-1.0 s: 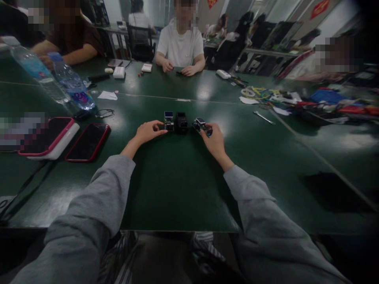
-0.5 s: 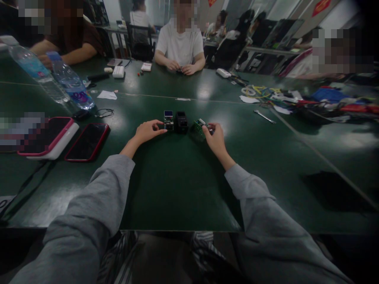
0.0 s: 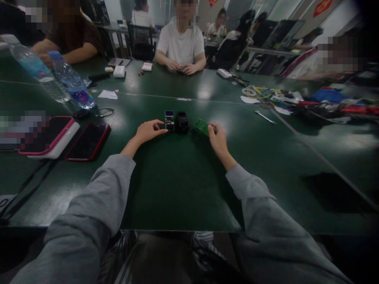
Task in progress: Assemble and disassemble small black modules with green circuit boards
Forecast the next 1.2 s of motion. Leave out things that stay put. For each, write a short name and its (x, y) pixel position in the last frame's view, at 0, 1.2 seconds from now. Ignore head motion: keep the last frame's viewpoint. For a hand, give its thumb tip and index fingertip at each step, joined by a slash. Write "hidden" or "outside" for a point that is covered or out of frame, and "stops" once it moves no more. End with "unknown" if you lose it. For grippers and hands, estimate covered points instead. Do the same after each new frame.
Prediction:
right hand: (209, 125)/(208, 124) (205, 132)/(207, 125)

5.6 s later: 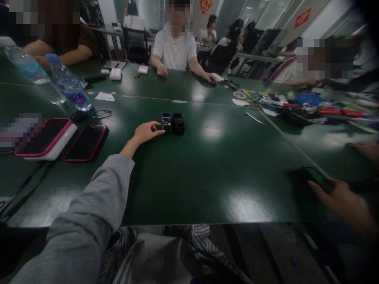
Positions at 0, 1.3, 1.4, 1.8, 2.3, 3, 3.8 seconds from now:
black module case: (178, 123) (178, 123) (178, 123) (178, 121) (179, 124) (184, 126) (187, 126)

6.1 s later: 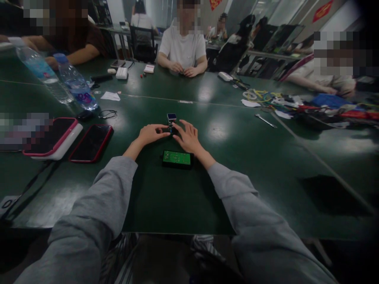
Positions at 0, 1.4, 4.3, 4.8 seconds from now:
green circuit board with blue display: (172, 122) (179, 126) hidden hidden
black module case: (330, 192) (330, 192) (330, 192) (319, 183)
right hand: (175, 133)/(174, 124) (183, 127)/(185, 124) unknown

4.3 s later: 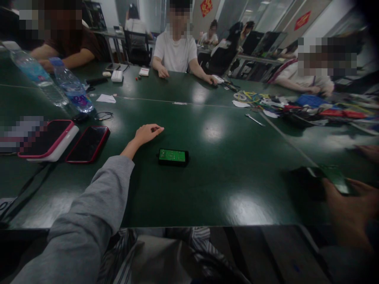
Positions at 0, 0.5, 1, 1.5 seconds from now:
green circuit board with blue display: hidden hidden (303, 167) (192, 127)
black module case: (311, 181) (303, 175) (298, 171) (190, 130)

